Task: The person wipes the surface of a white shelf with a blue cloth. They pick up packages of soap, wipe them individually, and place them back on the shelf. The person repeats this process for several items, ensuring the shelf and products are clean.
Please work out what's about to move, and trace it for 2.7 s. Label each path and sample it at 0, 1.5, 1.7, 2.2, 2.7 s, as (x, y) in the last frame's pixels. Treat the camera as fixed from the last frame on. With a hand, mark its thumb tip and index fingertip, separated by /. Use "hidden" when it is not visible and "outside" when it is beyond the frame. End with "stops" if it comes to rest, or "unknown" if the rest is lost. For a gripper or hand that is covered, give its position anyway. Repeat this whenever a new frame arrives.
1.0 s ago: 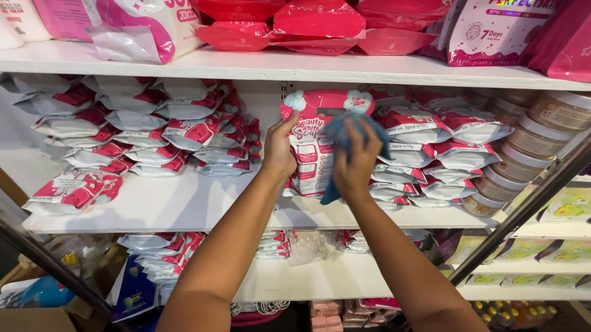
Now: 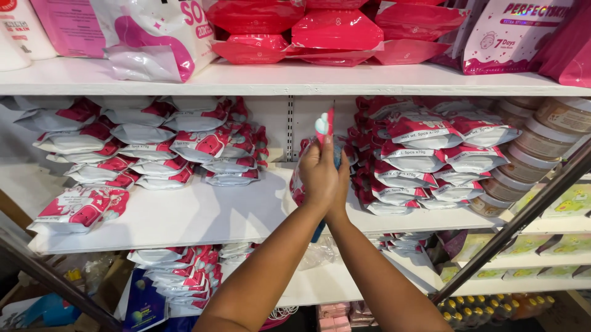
pink and white soap pouch: (314, 161) (298, 165) (285, 147) (306, 150) (298, 148)
blue cloth: (336, 159) (322, 152) (297, 172) (338, 152) (321, 167)
left hand: (330, 138)/(333, 150) (307, 186)/(293, 157) (279, 160)/(268, 144) (280, 142)/(290, 140) (276, 139)/(284, 139)
right hand: (312, 171)/(347, 151) (332, 147)/(331, 121) (303, 183)/(292, 156) (340, 172)/(335, 147) (326, 172)/(318, 164)

